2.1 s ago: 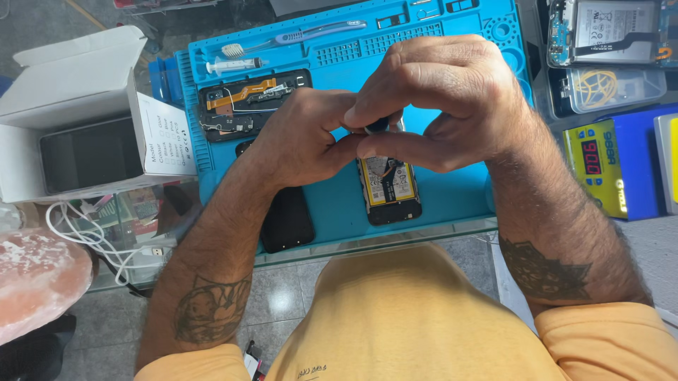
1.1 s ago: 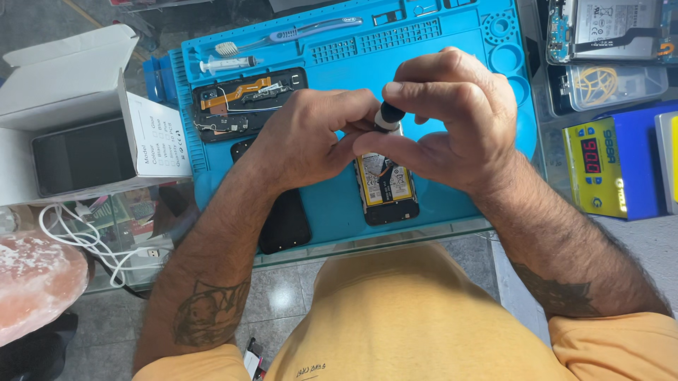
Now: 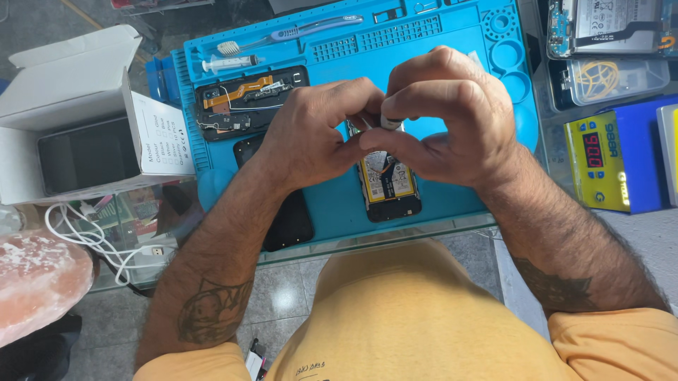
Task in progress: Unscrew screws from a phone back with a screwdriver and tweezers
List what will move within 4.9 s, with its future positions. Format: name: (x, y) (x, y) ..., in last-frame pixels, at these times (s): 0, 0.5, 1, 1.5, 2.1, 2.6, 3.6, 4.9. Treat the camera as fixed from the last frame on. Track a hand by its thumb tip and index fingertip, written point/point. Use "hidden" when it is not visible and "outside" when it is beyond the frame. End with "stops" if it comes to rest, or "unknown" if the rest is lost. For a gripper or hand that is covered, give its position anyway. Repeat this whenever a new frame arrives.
black and white precision screwdriver: (389, 123) (384, 122) (384, 118) (383, 115) (380, 117) (390, 116) (385, 117) (363, 97)
left hand: (396, 134)/(379, 120) (386, 134)/(382, 107) (393, 136)/(393, 106) (393, 136)/(380, 113) (391, 134)/(386, 113) (391, 137)/(381, 118) (384, 129)/(388, 112) (386, 118)/(384, 109)
right hand: (360, 142)/(393, 100) (363, 143)/(375, 95) (388, 120)/(360, 107) (378, 123)/(384, 102) (371, 131)/(386, 103) (381, 129)/(383, 94) (393, 113)/(371, 93) (419, 52)/(396, 36)

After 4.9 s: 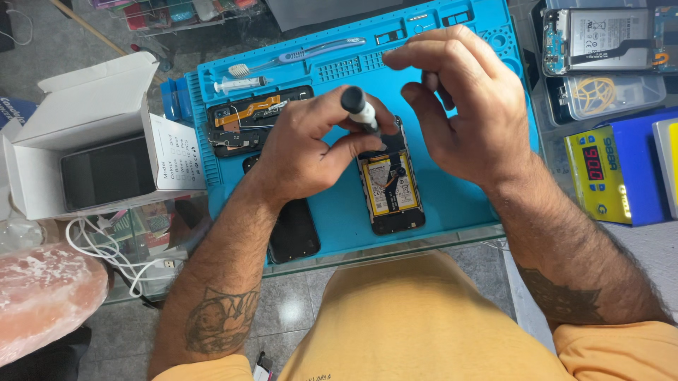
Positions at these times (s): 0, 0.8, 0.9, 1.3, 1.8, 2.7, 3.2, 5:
black and white precision screwdriver: (364, 117) (277, 82) (278, 81) (277, 60) (295, 48) (301, 48) (314, 57) (343, 73)
left hand: (387, 136)/(385, 128) (317, 95)/(314, 76) (321, 97)/(317, 74) (315, 86)/(311, 56) (327, 76)/(320, 55) (331, 80)/(325, 59) (338, 86)/(334, 68) (367, 106)/(361, 85)
right hand: (416, 75)/(394, 61) (372, 96)/(376, 91) (369, 97)/(372, 93) (428, 55)/(437, 55) (456, 42)/(465, 39) (440, 39)/(442, 32) (447, 34)/(447, 28) (437, 11)/(434, 8)

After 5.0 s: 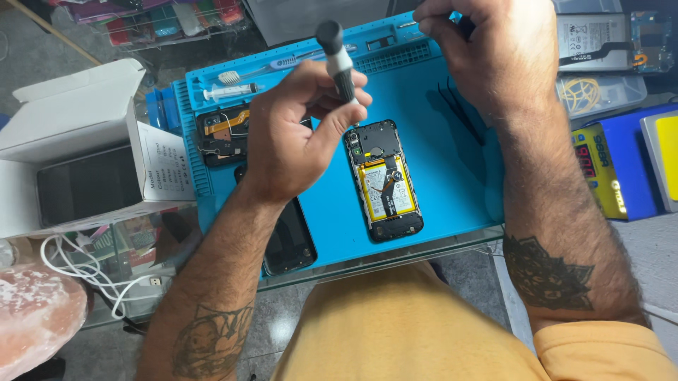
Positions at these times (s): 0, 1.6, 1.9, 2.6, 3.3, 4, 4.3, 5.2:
black and white precision screwdriver: (341, 74) (344, 79) (345, 81) (396, 116) (408, 129) stops
left hand: (367, 107)/(359, 85) (363, 109)/(354, 87) (361, 113)/(356, 85) (402, 141)/(402, 117) (412, 144)/(410, 132) stops

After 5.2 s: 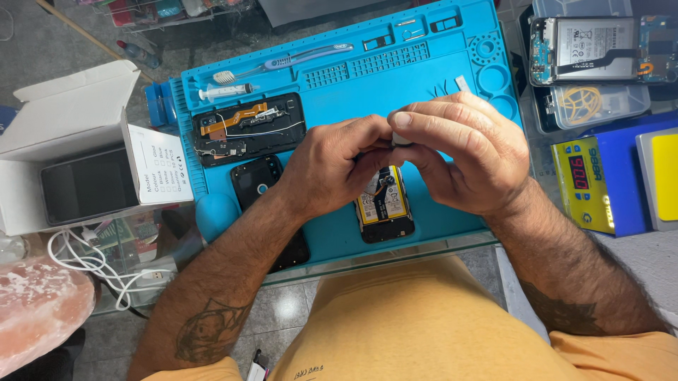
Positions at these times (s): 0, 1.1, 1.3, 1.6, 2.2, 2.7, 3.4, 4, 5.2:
black and white precision screwdriver: (399, 140) (401, 136) (401, 132) (400, 142) (394, 142) (395, 144) (395, 145) (398, 142) (291, 92)
left hand: (403, 155)/(397, 145) (407, 158)/(389, 146) (404, 153)/(397, 140) (402, 156)/(386, 147) (409, 163)/(383, 148) (407, 158)/(392, 147) (406, 154)/(391, 145) (403, 161)/(395, 147) (331, 110)/(347, 101)
right hand: (395, 153)/(403, 121) (383, 164)/(415, 114) (388, 156)/(413, 111) (385, 180)/(404, 127) (381, 180)/(406, 130) (407, 159)/(399, 130) (405, 151)/(395, 128) (415, 147)/(386, 116) (374, 125)/(386, 107)

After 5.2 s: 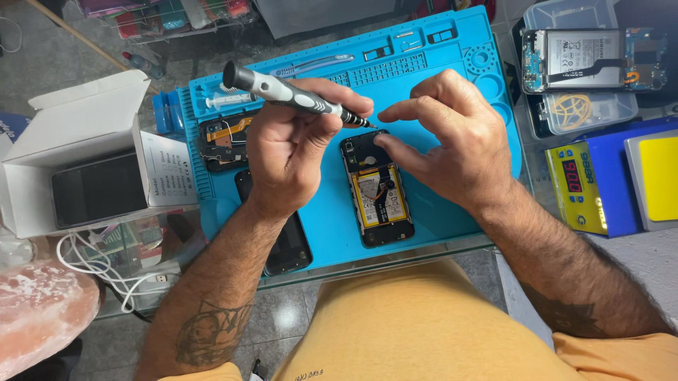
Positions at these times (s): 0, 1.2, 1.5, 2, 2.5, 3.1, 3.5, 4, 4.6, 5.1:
black and white precision screwdriver: (297, 98) (287, 75) (283, 75) (284, 71) (289, 73) (304, 78) (299, 72) (289, 68) (327, 93) (348, 115)
left hand: (335, 115)/(349, 107) (322, 94)/(327, 79) (314, 97)/(322, 82) (317, 96)/(323, 81) (320, 98)/(328, 84) (334, 96)/(334, 89) (327, 96)/(328, 82) (313, 89)/(320, 79) (348, 118)/(345, 96) (365, 132)/(362, 115)
right hand: (375, 131)/(386, 114) (470, 58)/(480, 50) (437, 59)/(437, 52) (432, 61)/(429, 54) (440, 55)/(428, 56) (358, 144)/(400, 141) (412, 175)/(427, 179) (430, 213)/(433, 207) (427, 215)/(430, 207) (340, 144)/(364, 71)

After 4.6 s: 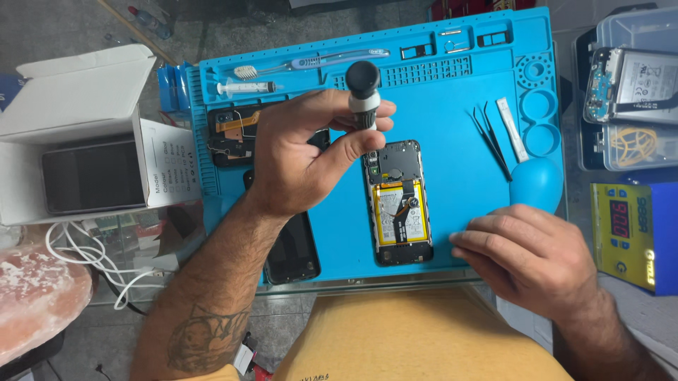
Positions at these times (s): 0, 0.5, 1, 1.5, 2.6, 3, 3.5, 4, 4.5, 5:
black and white precision screwdriver: (363, 106) (388, 141) (406, 131) (404, 128) (405, 127) (406, 130) (402, 127) (404, 147) (411, 146) (394, 147)
left hand: (385, 138)/(384, 112) (400, 153)/(399, 134) (410, 169)/(404, 153) (407, 162)/(401, 152) (404, 161)/(404, 150) (407, 167)/(402, 146) (409, 167)/(384, 151) (405, 163)/(397, 146) (408, 156)/(393, 135) (402, 158)/(389, 143)
right hand: (454, 248)/(458, 239) (384, 190)/(427, 105) (384, 122)/(402, 111) (382, 120)/(403, 112) (371, 115)/(404, 101) (383, 119)/(401, 114) (369, 130)/(406, 99) (380, 170)/(394, 117) (354, 148)/(400, 147) (354, 161)/(399, 135)

